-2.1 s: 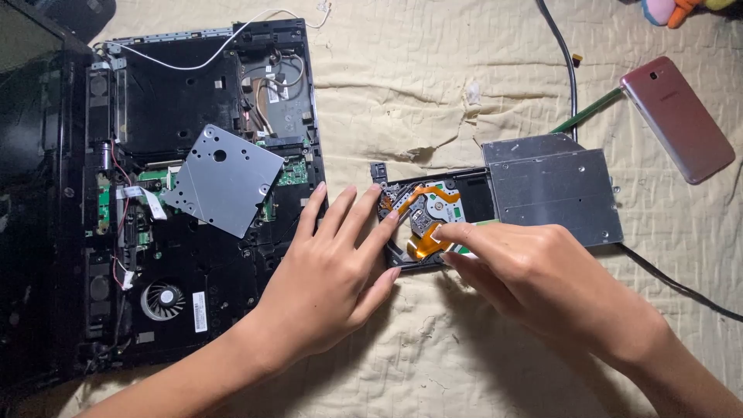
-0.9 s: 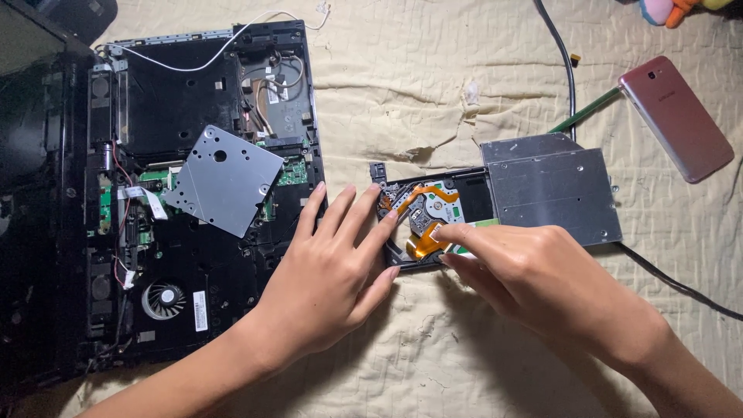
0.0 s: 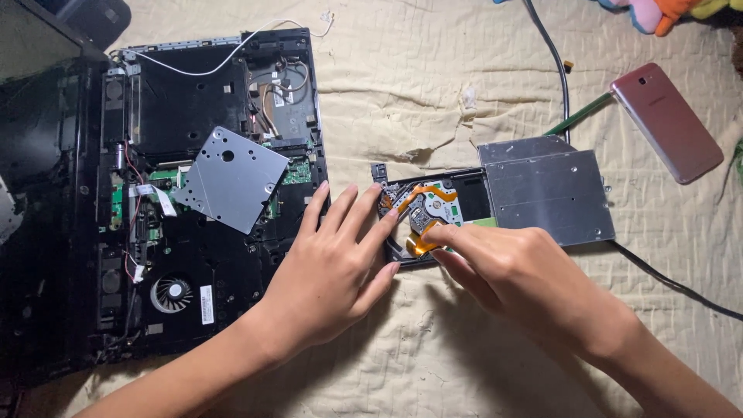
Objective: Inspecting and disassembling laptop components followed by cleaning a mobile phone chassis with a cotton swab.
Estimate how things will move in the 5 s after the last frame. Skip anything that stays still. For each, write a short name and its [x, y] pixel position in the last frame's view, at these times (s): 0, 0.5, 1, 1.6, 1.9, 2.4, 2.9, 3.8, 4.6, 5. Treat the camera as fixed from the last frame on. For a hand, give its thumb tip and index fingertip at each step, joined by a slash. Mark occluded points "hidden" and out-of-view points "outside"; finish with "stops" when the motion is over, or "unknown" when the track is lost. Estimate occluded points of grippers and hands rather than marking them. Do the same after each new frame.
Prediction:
left hand: [398, 268]/[394, 213] [399, 267]/[396, 211] [401, 267]/[397, 212] [399, 267]/[395, 212] [401, 267]/[395, 210] [399, 268]/[394, 211] [401, 266]/[394, 190] [399, 265]/[395, 209] [397, 265]/[394, 209] [370, 241]/[383, 192]
right hand: [440, 260]/[429, 243] [441, 259]/[429, 239] [449, 257]/[438, 233] [446, 238]/[438, 219] [447, 251]/[431, 229] [448, 251]/[431, 240] [442, 248]/[438, 238] [441, 260]/[422, 235] [427, 254]/[418, 232] [425, 253]/[421, 227]

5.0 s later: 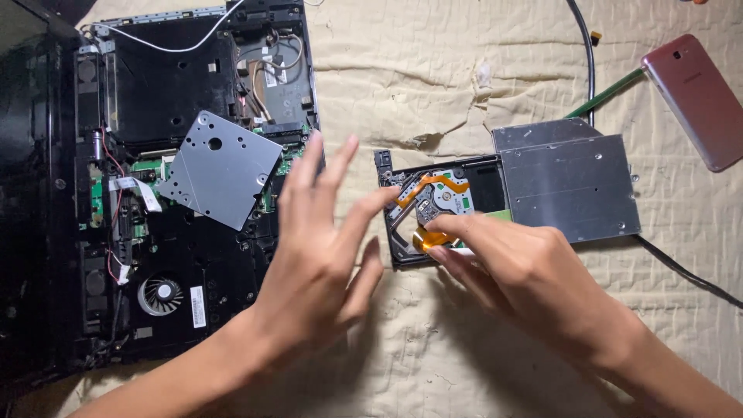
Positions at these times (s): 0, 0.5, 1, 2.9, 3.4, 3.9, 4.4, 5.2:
small white screwdriver: hidden hidden hidden hidden [458, 256] [439, 257] hidden hidden
right hand: [436, 258]/[433, 230] [442, 255]/[437, 236] [443, 252]/[444, 243] [449, 259]/[436, 244] [449, 259]/[424, 231] [439, 260]/[417, 235] [436, 264]/[435, 257] [438, 265]/[417, 247]

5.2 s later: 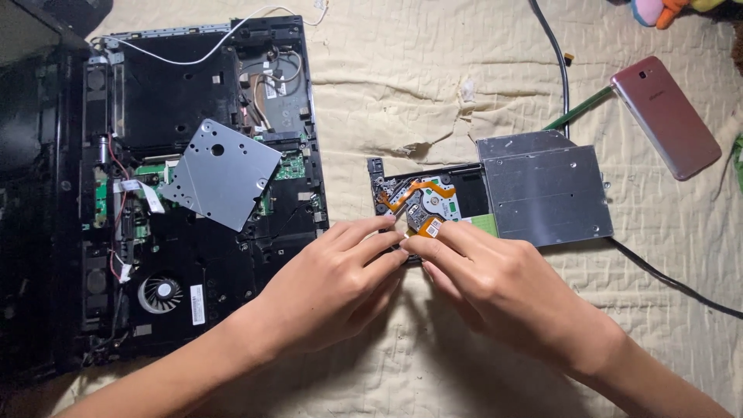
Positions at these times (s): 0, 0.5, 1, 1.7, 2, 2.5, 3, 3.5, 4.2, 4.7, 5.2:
right hand: [430, 262]/[410, 245] [427, 265]/[421, 263] [424, 268]/[410, 245] stops

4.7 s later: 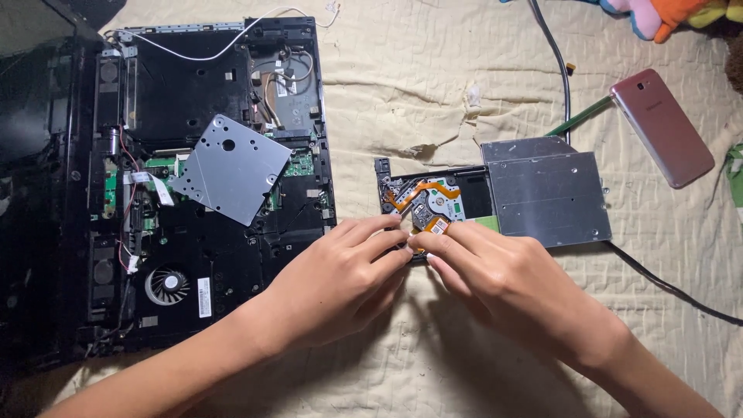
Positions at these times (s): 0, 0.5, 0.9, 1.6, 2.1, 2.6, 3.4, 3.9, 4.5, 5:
right hand: [434, 260]/[415, 241] [436, 256]/[417, 242] [429, 258]/[425, 255] [430, 258]/[422, 249] [438, 239]/[429, 242] [438, 268]/[442, 267] [443, 263]/[436, 256] [443, 260]/[442, 256] [444, 250]/[444, 256] [442, 251]/[444, 252]

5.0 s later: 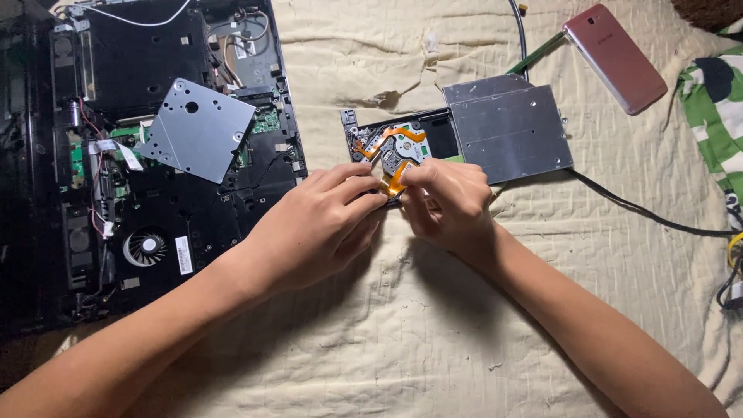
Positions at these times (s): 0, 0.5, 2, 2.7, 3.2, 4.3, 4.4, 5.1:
perforated silver metal plate: [199, 130] [199, 130] [199, 130] [199, 130] [203, 118] [196, 109] [194, 108] [192, 115]
small white screwdriver: hidden hidden hidden [532, 106] [521, 111] [506, 118] stops
left hand: [379, 221]/[385, 202] [377, 221]/[385, 202] [377, 217]/[383, 190] [339, 173]/[329, 98] [242, 156]/[184, 63] [235, 135]/[171, 80] [242, 158]/[179, 70] [240, 169]/[174, 70]
right hand: [405, 183]/[409, 187] [407, 180]/[409, 187] [402, 186]/[392, 186] [519, 97]/[530, 86] [508, 103]/[514, 100] [495, 110]/[500, 108] stops

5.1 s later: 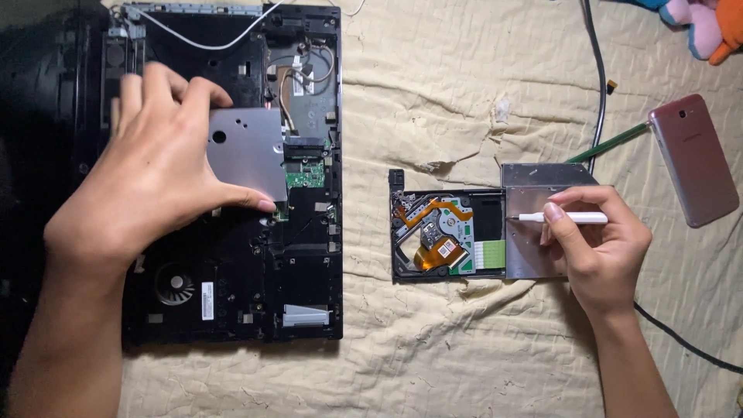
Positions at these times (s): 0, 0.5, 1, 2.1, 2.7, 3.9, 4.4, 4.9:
perforated silver metal plate: [237, 156] [257, 177] hidden [441, 237] [439, 231] [442, 233] [437, 229] [433, 233]
small white screwdriver: [558, 217] [559, 217] hidden [540, 222] [498, 206] [487, 215] [576, 215] [659, 214]
left hand: [276, 217]/[225, 101] [241, 163]/[264, 151] [484, 309]/[499, 293] [426, 287]/[437, 203] [424, 288]/[433, 206] [406, 257]/[450, 230] [411, 275]/[465, 244] [398, 271]/[454, 250]
right hand: [551, 206]/[556, 206] [550, 204]/[558, 203] [535, 290]/[530, 313] [520, 239]/[519, 213] [463, 252]/[488, 203] [464, 251]/[477, 214] [570, 208]/[573, 204] [644, 203]/[622, 213]

